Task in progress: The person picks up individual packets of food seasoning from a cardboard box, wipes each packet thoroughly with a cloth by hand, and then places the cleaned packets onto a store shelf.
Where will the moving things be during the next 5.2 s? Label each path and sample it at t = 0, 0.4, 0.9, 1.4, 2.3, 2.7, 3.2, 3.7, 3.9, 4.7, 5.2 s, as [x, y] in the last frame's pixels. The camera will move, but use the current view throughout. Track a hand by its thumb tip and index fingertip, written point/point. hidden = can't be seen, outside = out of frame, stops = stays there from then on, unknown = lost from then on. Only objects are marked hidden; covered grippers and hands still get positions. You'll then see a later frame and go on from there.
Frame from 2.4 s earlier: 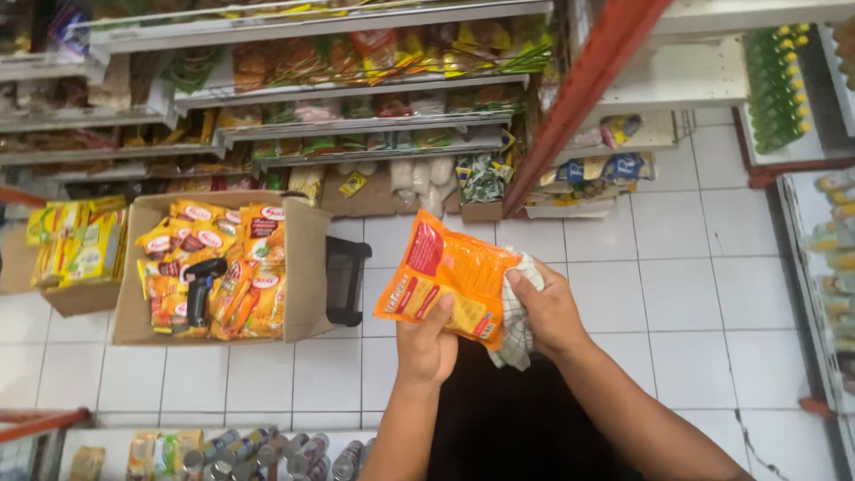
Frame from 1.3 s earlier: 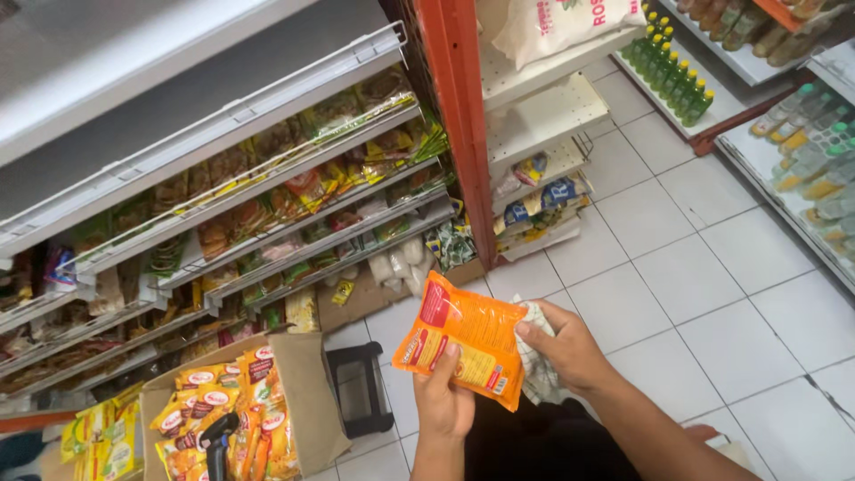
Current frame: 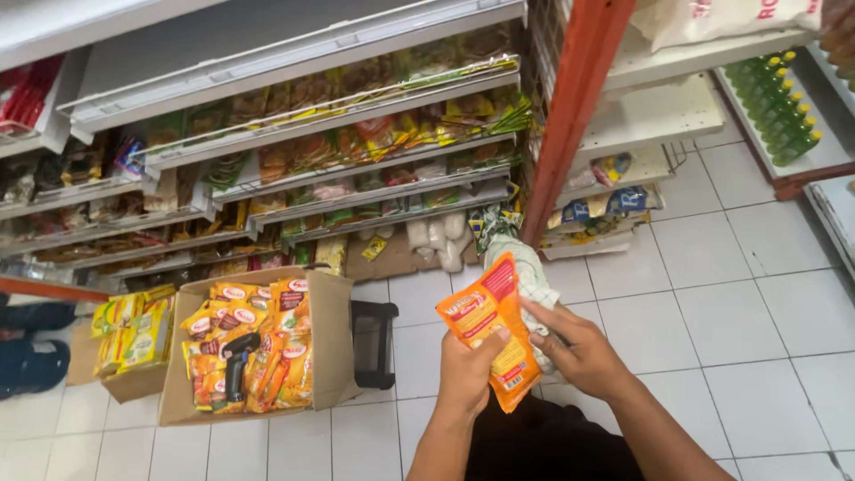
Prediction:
orange Sajiku seasoning packet: [492, 327] [492, 341] [492, 367] [478, 377] [301, 356] [306, 323] [259, 335] [279, 338] [296, 345] [247, 323] [255, 321]
white and green checked cloth: [529, 283] [544, 376] [530, 335] [511, 339] [362, 348] [348, 334] [268, 325] [271, 331] [283, 351] [323, 350] [342, 329]
left hand: [504, 331]/[500, 306] [504, 344]/[501, 320] [505, 367]/[500, 344] [485, 376]/[474, 352] [304, 352]/[304, 340] [264, 330]/[275, 316] [247, 324]/[282, 297] [257, 323]/[288, 304] [269, 326]/[303, 313] [223, 332]/[246, 310] [254, 333]/[258, 309]
right hand: [533, 338]/[524, 302] [525, 337]/[511, 319] [519, 332]/[516, 330] [494, 315]/[490, 310] [339, 344]/[352, 352] [333, 330]/[338, 324] [256, 404]/[255, 353] [258, 353]/[276, 299] [272, 341]/[298, 302] [325, 340]/[327, 334] [347, 337]/[340, 328]

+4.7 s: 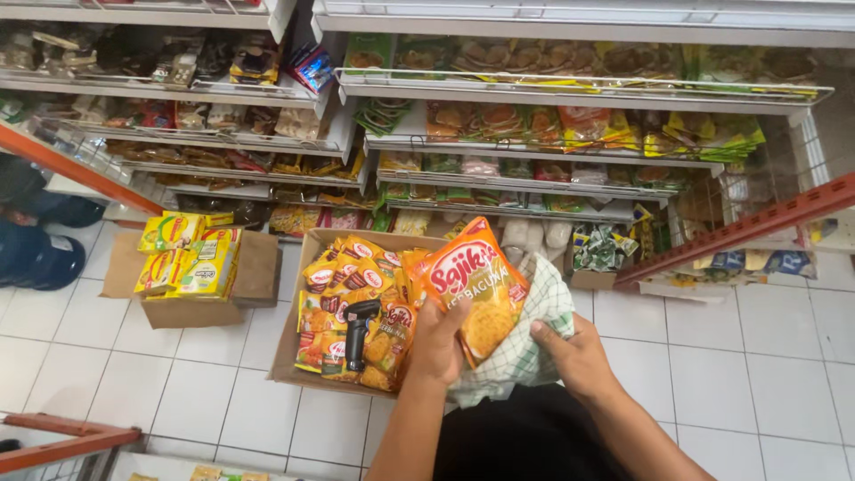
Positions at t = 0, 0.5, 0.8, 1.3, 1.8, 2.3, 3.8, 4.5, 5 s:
orange Sajiku seasoning packet: [473, 290] [497, 292] [508, 307] [533, 320] [547, 321] [552, 315] [670, 325] [732, 325] [684, 341]
white and green checked cloth: [526, 337] [551, 318] [564, 328] [576, 337] [598, 315] [600, 301] [700, 304] [733, 316] [766, 255]
left hand: [452, 295]/[460, 272] [502, 307]/[496, 277] [515, 318]/[512, 289] [542, 334]/[545, 306] [556, 335]/[561, 314] [567, 314]/[576, 307] [694, 330]/[678, 314] [754, 342]/[726, 309] [665, 294]/[701, 294]
right hand: [536, 327]/[528, 320] [560, 330]/[547, 317] [558, 308]/[549, 290] [580, 298]/[565, 294] [599, 289]/[591, 264] [612, 285]/[601, 277] [716, 311]/[704, 283] [731, 289]/[720, 272] [754, 267]/[760, 243]

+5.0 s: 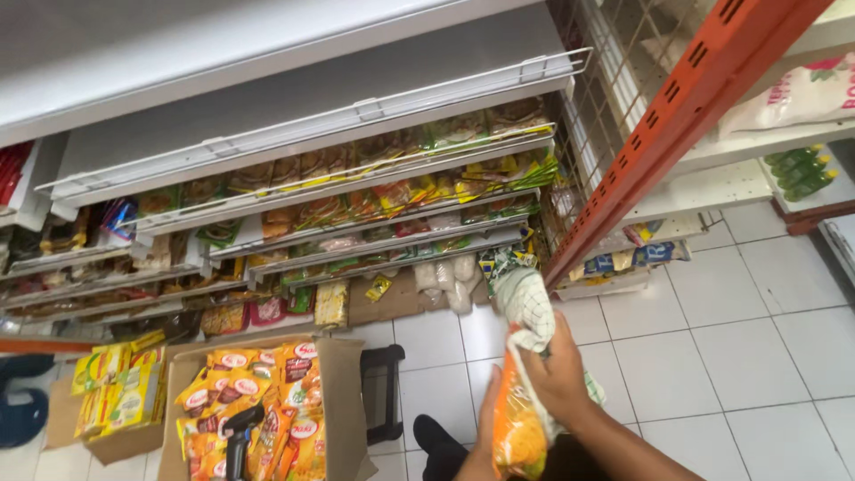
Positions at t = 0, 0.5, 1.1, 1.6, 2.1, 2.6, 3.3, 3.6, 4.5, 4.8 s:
orange Sajiku seasoning packet: [516, 414] [441, 403] [491, 344] [426, 372] [338, 384] [344, 398] [361, 391] [339, 430] [341, 390] [324, 385]
white and green checked cloth: [533, 327] [466, 375] [534, 407] [533, 358] [401, 383] [408, 428] [389, 401] [400, 432] [374, 425] [362, 427]
left hand: [491, 371]/[526, 359] [425, 379]/[452, 347] [460, 348]/[421, 321] [403, 384]/[411, 354] [347, 408]/[354, 379] [333, 410]/[347, 376] [362, 428]/[380, 394] [332, 434]/[352, 407] [339, 431]/[348, 412] [305, 424]/[317, 400]
right hand: [524, 342]/[526, 316] [463, 424]/[448, 374] [529, 366]/[515, 328] [546, 330]/[532, 321] [387, 437]/[391, 424] [398, 408]/[390, 386] [392, 373]/[389, 346] [392, 365]/[387, 352] [367, 408]/[362, 385] [361, 412]/[361, 398]

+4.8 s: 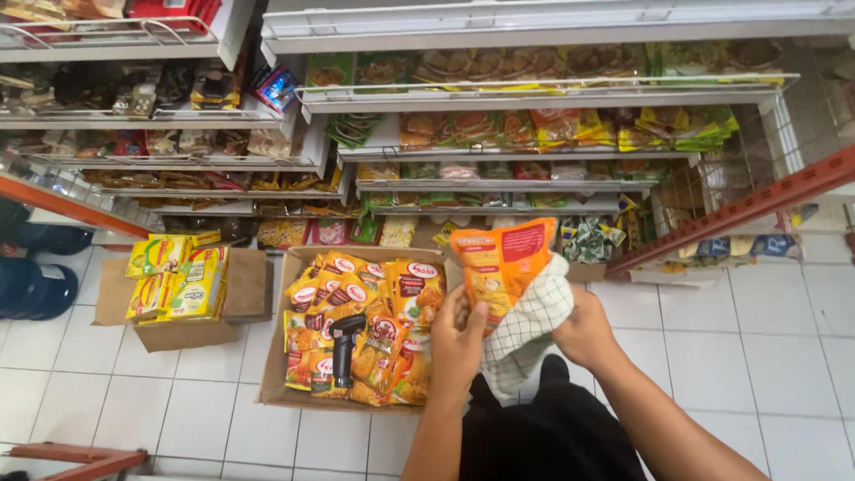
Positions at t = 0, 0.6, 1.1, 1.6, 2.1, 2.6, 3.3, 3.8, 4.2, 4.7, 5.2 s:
orange Sajiku seasoning packet: [502, 271] [487, 275] [543, 292] [560, 272] [641, 278] [700, 271] [690, 296] [671, 311] [622, 328] [590, 332] [486, 277]
white and green checked cloth: [529, 323] [553, 293] [551, 342] [631, 297] [682, 333] [781, 280] [745, 276] [716, 295] [665, 266] [636, 294] [569, 266]
left hand: [485, 304]/[482, 287] [441, 278]/[489, 243] [524, 324]/[518, 254] [532, 291]/[527, 270] [635, 288]/[621, 250] [712, 279]/[690, 243] [717, 299]/[696, 276] [689, 311]/[671, 296] [643, 323]/[621, 307] [593, 357]/[585, 314] [502, 309]/[478, 280]
right hand: [532, 307]/[528, 295] [529, 322]/[539, 251] [558, 286]/[529, 272] [607, 296]/[611, 264] [709, 278]/[690, 283] [763, 278]/[758, 279] [733, 263]/[719, 256] [708, 275]/[701, 268] [649, 308]/[645, 277] [624, 267]/[621, 263] [528, 318]/[522, 287]

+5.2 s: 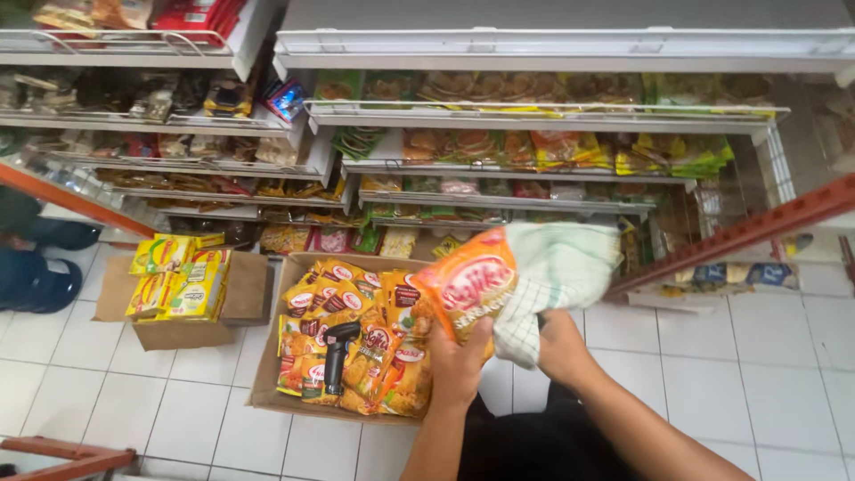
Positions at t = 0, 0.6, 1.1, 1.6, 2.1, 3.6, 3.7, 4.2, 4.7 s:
orange Sajiku seasoning packet: [470, 289] [440, 310] [394, 306] [410, 343] [487, 298] [509, 315] [504, 319] [518, 336] [442, 300]
white and green checked cloth: [552, 281] [499, 338] [451, 348] [452, 337] [505, 385] [544, 307] [541, 307] [529, 278] [511, 337]
left hand: [484, 320]/[463, 291] [433, 306]/[454, 288] [402, 325]/[431, 293] [389, 341]/[424, 298] [482, 320]/[433, 266] [523, 334]/[520, 308] [517, 332]/[517, 309] [521, 349]/[522, 316] [411, 314]/[428, 281]
right hand: [510, 331]/[507, 300] [471, 397]/[467, 368] [439, 428]/[421, 388] [434, 408]/[417, 341] [489, 385]/[477, 346] [540, 250]/[527, 259] [539, 260]/[528, 260] [555, 245]/[534, 248] [510, 303]/[496, 293]

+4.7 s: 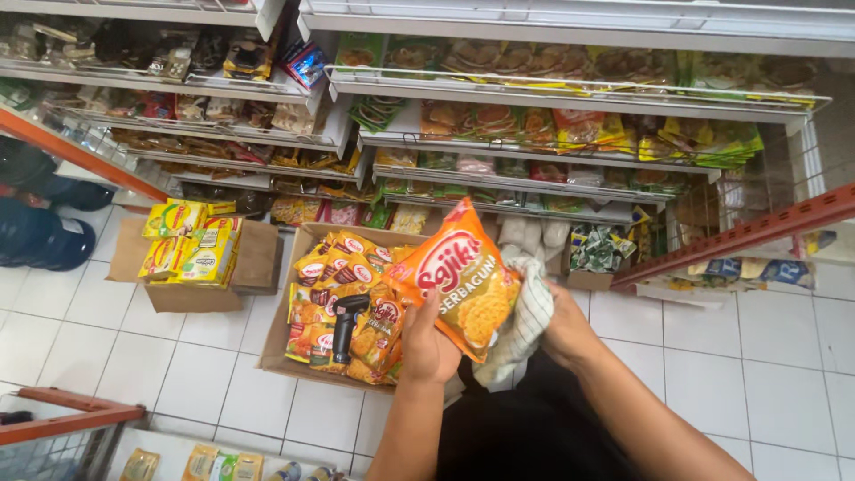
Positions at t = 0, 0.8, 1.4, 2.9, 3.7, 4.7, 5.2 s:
orange Sajiku seasoning packet: [457, 281] [410, 288] [421, 286] [669, 294] [784, 230] [736, 248] [650, 225]
white and green checked cloth: [521, 321] [533, 313] [498, 295] [715, 305] [746, 321] [842, 238] [741, 260]
left hand: [426, 292]/[442, 260] [361, 297]/[422, 227] [384, 299]/[426, 241] [651, 260]/[689, 242] [791, 254]/[771, 186] [760, 264]/[746, 252] [662, 236]/[657, 221]
right hand: [522, 287]/[507, 277] [498, 339]/[492, 297] [479, 307]/[477, 275] [654, 312]/[664, 282] [802, 237]/[769, 221] [845, 231]/[770, 227] [761, 271]/[714, 246]

